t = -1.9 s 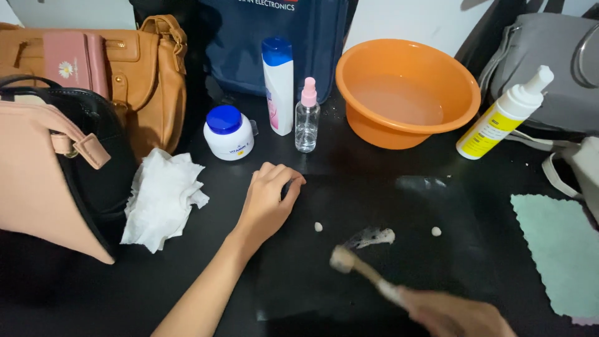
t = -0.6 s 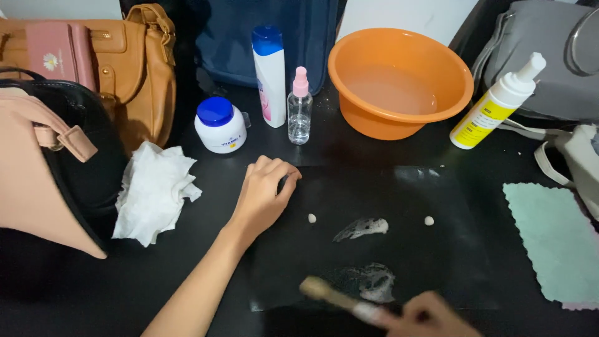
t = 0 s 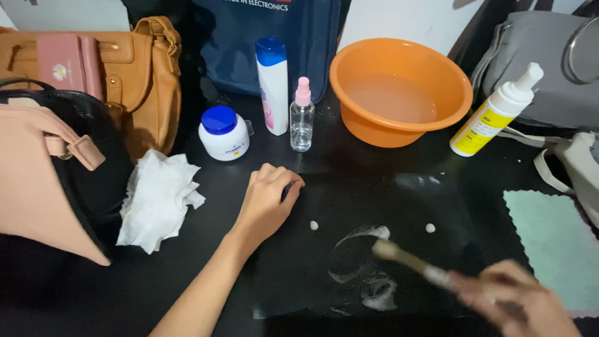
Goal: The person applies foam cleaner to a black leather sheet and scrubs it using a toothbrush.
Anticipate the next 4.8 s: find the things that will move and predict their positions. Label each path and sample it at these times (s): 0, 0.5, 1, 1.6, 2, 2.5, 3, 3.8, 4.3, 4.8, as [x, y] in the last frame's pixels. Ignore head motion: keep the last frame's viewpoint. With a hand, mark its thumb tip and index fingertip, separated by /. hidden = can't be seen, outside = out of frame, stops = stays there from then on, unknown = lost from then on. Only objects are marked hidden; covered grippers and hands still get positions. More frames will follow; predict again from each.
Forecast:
bamboo-colored toothbrush with white handle: [434, 274] [391, 279] [437, 250] [349, 235] [333, 264] [372, 214] [346, 230] [365, 235] [350, 218] [369, 222]
left hand: [300, 185]/[302, 187] [298, 184]/[301, 188] [299, 186]/[302, 186] [278, 168]/[286, 177] [277, 168]/[283, 176] [279, 169]/[286, 177] [279, 169]/[286, 177] [281, 170]/[289, 179] [277, 173]/[281, 161] [269, 176]/[278, 157]
right hand: [471, 305]/[456, 297] [419, 294]/[401, 276] [468, 271]/[451, 248] [371, 243]/[368, 246] [359, 271]/[352, 266] [395, 226]/[386, 217] [374, 239]/[360, 230] [392, 241]/[379, 232] [378, 229]/[366, 218] [394, 233]/[384, 223]

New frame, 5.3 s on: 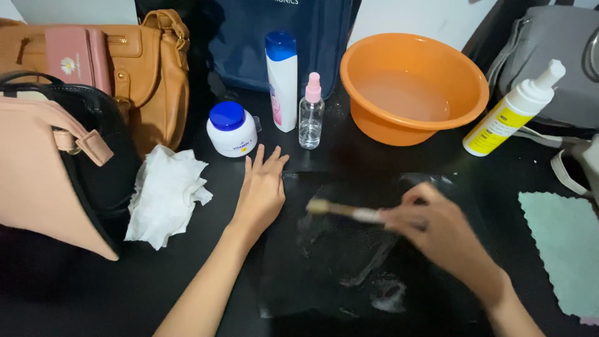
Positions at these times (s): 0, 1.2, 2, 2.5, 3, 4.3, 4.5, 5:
bamboo-colored toothbrush with white handle: [365, 215] [368, 209] [344, 260] [385, 247] [481, 268] [484, 235] [477, 225] [490, 208]
right hand: [391, 227]/[382, 216] [392, 222]/[382, 208] [372, 265]/[357, 258] [417, 253]/[399, 248] [520, 299]/[504, 269] [511, 242]/[508, 237] [502, 232]/[493, 227] [511, 209]/[518, 211]

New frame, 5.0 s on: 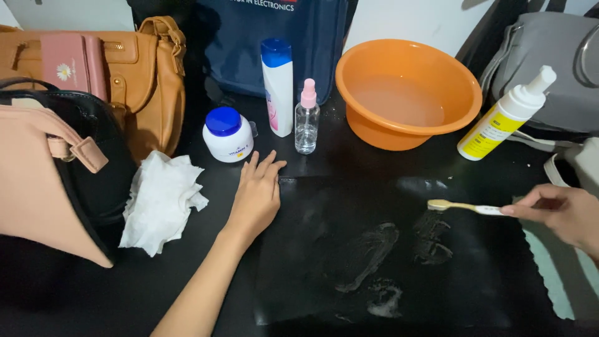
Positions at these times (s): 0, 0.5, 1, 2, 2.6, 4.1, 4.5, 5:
bamboo-colored toothbrush with white handle: [485, 210] [467, 216] [460, 220] [466, 270] [470, 253] [443, 256] [418, 285] [420, 225]
right hand: [505, 211]/[512, 213] [490, 220]/[504, 228] [482, 224]/[491, 230] [488, 271]/[493, 275] [493, 256]/[503, 259] [470, 254]/[487, 262] [437, 284]/[452, 283] [445, 228]/[450, 231]

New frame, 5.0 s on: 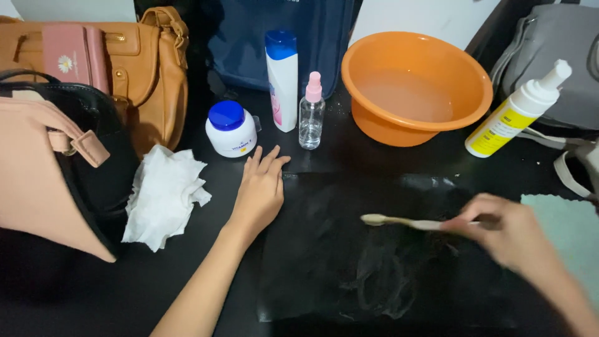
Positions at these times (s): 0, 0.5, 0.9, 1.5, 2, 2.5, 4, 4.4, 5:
bamboo-colored toothbrush with white handle: [423, 225] [401, 239] [399, 214] [432, 215] [448, 236] [473, 242] [456, 258] [413, 234] [400, 244]
right hand: [449, 228]/[455, 231] [424, 240]/[428, 240] [421, 222]/[426, 219] [455, 221]/[453, 214] [472, 242]/[467, 236] [501, 255]/[493, 249] [486, 264]/[475, 260] [439, 243]/[435, 234] [429, 247]/[421, 242]

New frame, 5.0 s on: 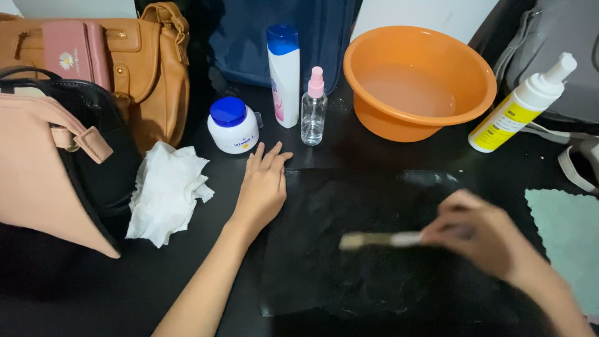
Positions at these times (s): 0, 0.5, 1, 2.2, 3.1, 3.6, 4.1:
bamboo-colored toothbrush with white handle: [404, 239] [458, 259] [504, 261] [493, 207] [444, 169] [317, 165] [327, 166]
yellow and white foam cleaner pump bottle: [517, 109] [517, 109] [517, 109] [517, 109] [517, 109] [517, 109] [532, 113]
left hand: [283, 170]/[291, 155] [280, 170]/[291, 155] [282, 169]/[291, 155] [281, 169]/[290, 155] [275, 154]/[285, 147] [336, 190]/[359, 206] [326, 192]/[317, 213]
right hand: [433, 242]/[426, 237] [486, 268]/[474, 255] [531, 272]/[527, 270] [520, 214]/[514, 210] [472, 190]/[464, 178] [443, 171]/[465, 158] [508, 114]/[519, 113]

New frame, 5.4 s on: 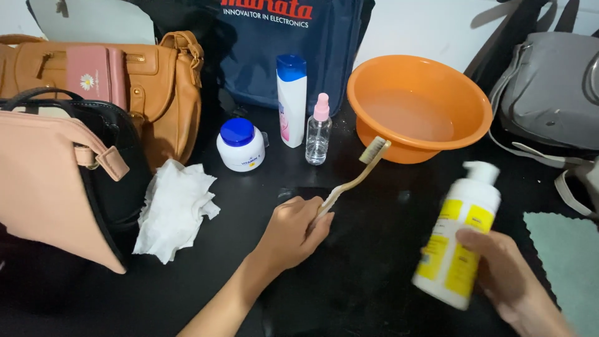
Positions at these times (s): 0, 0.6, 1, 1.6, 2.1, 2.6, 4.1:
yellow and white foam cleaner pump bottle: [459, 238] [473, 232] [470, 237] [478, 247] [461, 246] [482, 251] [437, 252]
right hand: [458, 231]/[450, 229] [454, 234]/[463, 213] [468, 233]/[465, 222] [472, 259]/[487, 184] [442, 251]/[437, 189] [448, 225]/[517, 140] [411, 249]/[392, 199]

